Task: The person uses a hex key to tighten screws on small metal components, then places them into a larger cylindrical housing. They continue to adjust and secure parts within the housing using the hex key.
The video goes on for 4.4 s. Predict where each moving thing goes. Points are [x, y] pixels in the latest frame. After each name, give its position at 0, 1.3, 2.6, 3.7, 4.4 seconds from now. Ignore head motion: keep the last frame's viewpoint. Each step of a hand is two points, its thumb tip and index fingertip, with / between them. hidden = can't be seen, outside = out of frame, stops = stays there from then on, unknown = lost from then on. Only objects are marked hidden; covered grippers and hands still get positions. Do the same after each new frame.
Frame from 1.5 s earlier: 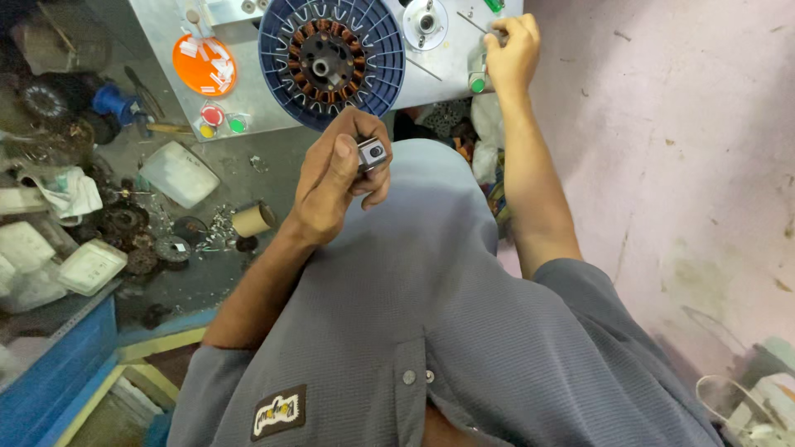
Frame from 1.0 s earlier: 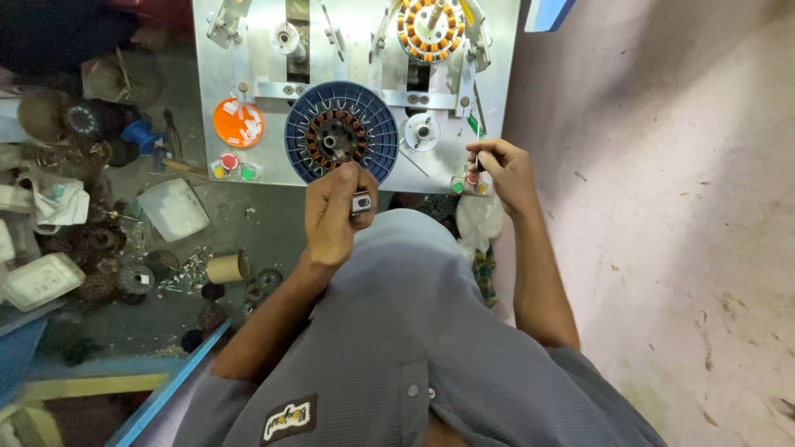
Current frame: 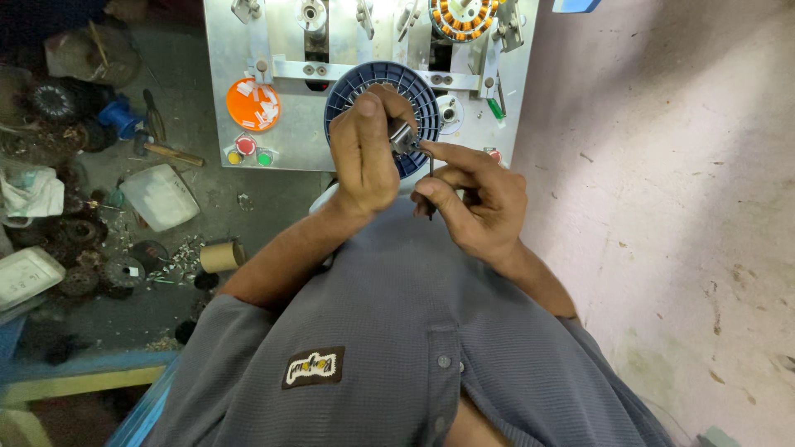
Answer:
small slotted metal block: [402, 140] [414, 163] [435, 172] [435, 165] [440, 183]
L-shaped hex key: [431, 180] [508, 153] [479, 178] [497, 155] [471, 182]
left hand: [366, 101]/[405, 125] [403, 110]/[420, 168] [427, 121]/[440, 182] [430, 118]/[435, 172] [443, 141]/[440, 178]
right hand: [422, 182]/[427, 144] [500, 153]/[509, 148] [479, 181]/[481, 169] [495, 158]/[495, 150] [440, 183]/[449, 164]

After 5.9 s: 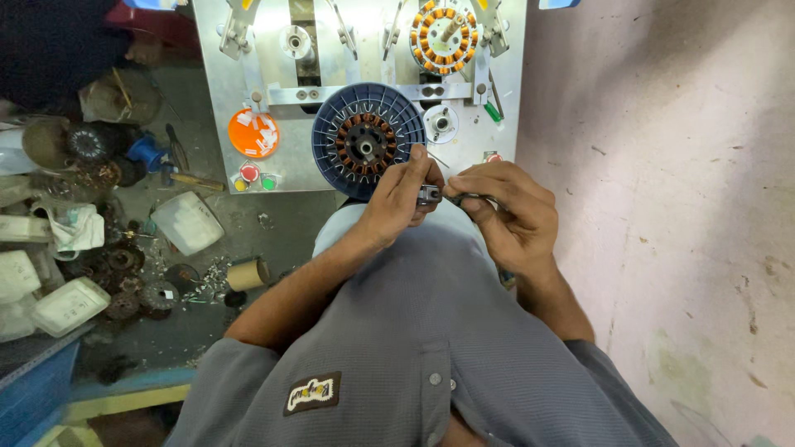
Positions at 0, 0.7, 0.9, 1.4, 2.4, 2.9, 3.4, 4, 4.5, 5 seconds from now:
small slotted metal block: [429, 195] [418, 190] [411, 187] [408, 196] [437, 185] [448, 182] [451, 181] [435, 158] [437, 159] [436, 174]
L-shaped hex key: [472, 196] [467, 193] [468, 186] [483, 78] [476, 186] [478, 186] [481, 189] [514, 157] [490, 150] [483, 170]
left hand: [415, 146]/[438, 193] [402, 141]/[424, 192] [392, 138]/[419, 186] [379, 152]/[414, 199] [432, 146]/[439, 182] [450, 145]/[446, 179] [455, 143]/[456, 176] [417, 112]/[443, 163] [416, 118]/[444, 163] [419, 128]/[446, 176]
right hand: [464, 197]/[460, 180] [474, 185]/[471, 199] [476, 187]/[471, 185] [454, 68]/[469, 67] [445, 190]/[449, 167] [450, 185]/[455, 169] [449, 184]/[456, 166] [530, 145]/[496, 127] [499, 147]/[472, 143] [462, 174]/[478, 155]

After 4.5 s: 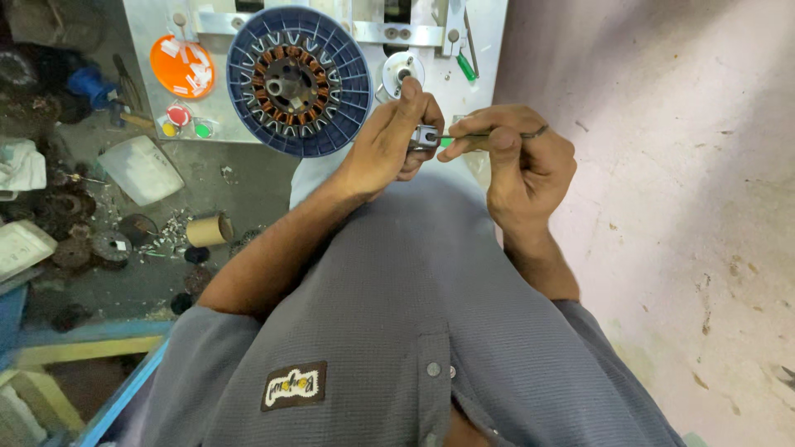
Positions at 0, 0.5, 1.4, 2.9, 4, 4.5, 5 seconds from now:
small slotted metal block: [424, 138] [421, 155] [417, 150] [417, 160] [442, 106] stops
L-shaped hex key: [489, 135] [477, 156] [471, 137] [444, 144] hidden hidden [473, 106]
left hand: [404, 87]/[431, 142] [407, 99]/[432, 157] [411, 98]/[423, 150] [428, 172]/[413, 149] [455, 119]/[445, 108] [454, 124]/[451, 107] [461, 122]/[451, 103]
right hand: [502, 133]/[468, 124] [453, 159]/[473, 139] [456, 140]/[456, 125] [448, 146]/[443, 141] [481, 105]/[475, 95] [485, 101]/[471, 97] [485, 105]/[478, 101]

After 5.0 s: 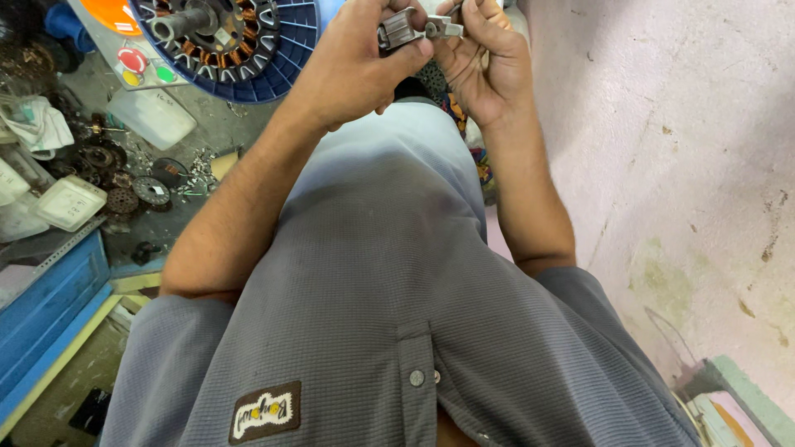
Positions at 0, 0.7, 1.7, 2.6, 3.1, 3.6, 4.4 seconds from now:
small slotted metal block: [402, 29] [401, 56] [409, 76] [413, 120] [398, 117] [374, 104] [391, 131]
L-shaped hex key: [457, 7] [462, 21] [494, 49] [510, 100] [490, 127] [463, 95] [466, 151]
left hand: [429, 44]/[414, 17] [421, 88]/[399, 41] [435, 91]/[412, 58] [436, 138]/[428, 109] [397, 124]/[410, 107] [356, 101]/[387, 95] [372, 131]/[408, 120]
right hand: [475, 3]/outside [469, 24]/[459, 18] [488, 55]/[481, 43] [498, 102]/[492, 89] [465, 128]/[462, 114] [438, 105]/[443, 80] [424, 153]/[436, 126]

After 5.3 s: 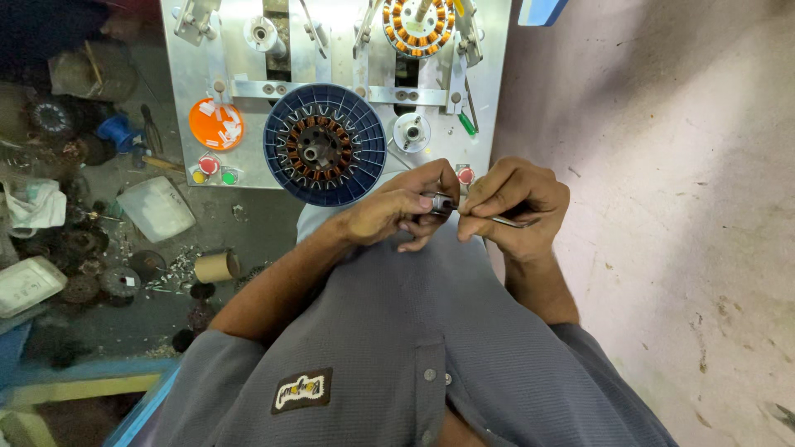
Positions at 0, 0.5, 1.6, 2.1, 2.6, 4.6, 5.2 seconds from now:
small slotted metal block: [439, 205] [429, 187] [343, 155] [256, 179] hidden [288, 203] [337, 215]
L-shaped hex key: [494, 219] [541, 167] hidden hidden hidden hidden [380, 225]
left hand: [431, 201]/[448, 202] [412, 177]/[435, 194] [344, 149]/[342, 164] [256, 171]/[260, 184] [260, 200]/[263, 214] [269, 191]/[302, 206] [331, 191]/[344, 218]
right hand: [465, 225]/[482, 207] [534, 165]/[543, 149] [398, 116]/[399, 114] unknown

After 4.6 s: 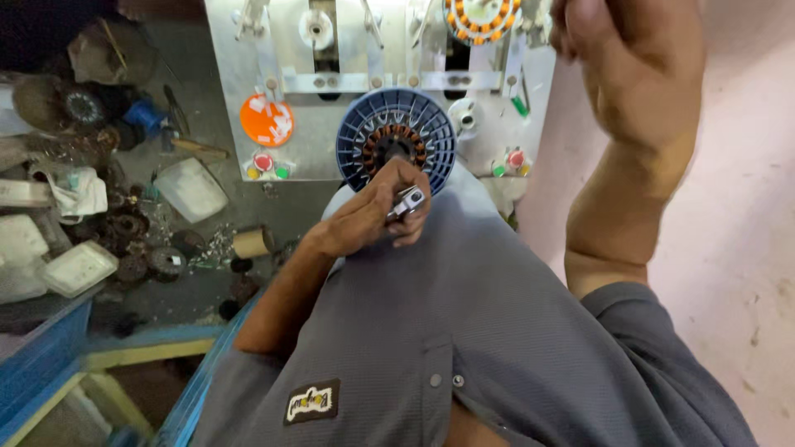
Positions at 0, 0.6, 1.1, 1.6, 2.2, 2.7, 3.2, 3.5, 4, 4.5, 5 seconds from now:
small slotted metal block: [407, 201] [454, 210] [454, 207] [455, 201] [459, 184] [456, 191] [441, 194] [442, 193] [469, 183] [467, 190] [432, 180]
L-shaped hex key: hidden [515, 226] [501, 230] [502, 223] [526, 182] hidden hidden hidden hidden hidden [484, 188]
left hand: [392, 191]/[418, 202] [452, 185]/[457, 211] [454, 185]/[458, 207] [451, 172]/[461, 199] [450, 172]/[460, 190] [446, 179]/[455, 198] [430, 184]/[442, 201] [429, 183]/[444, 197] [450, 181]/[471, 190] [456, 187]/[470, 193] [407, 133]/[442, 177]

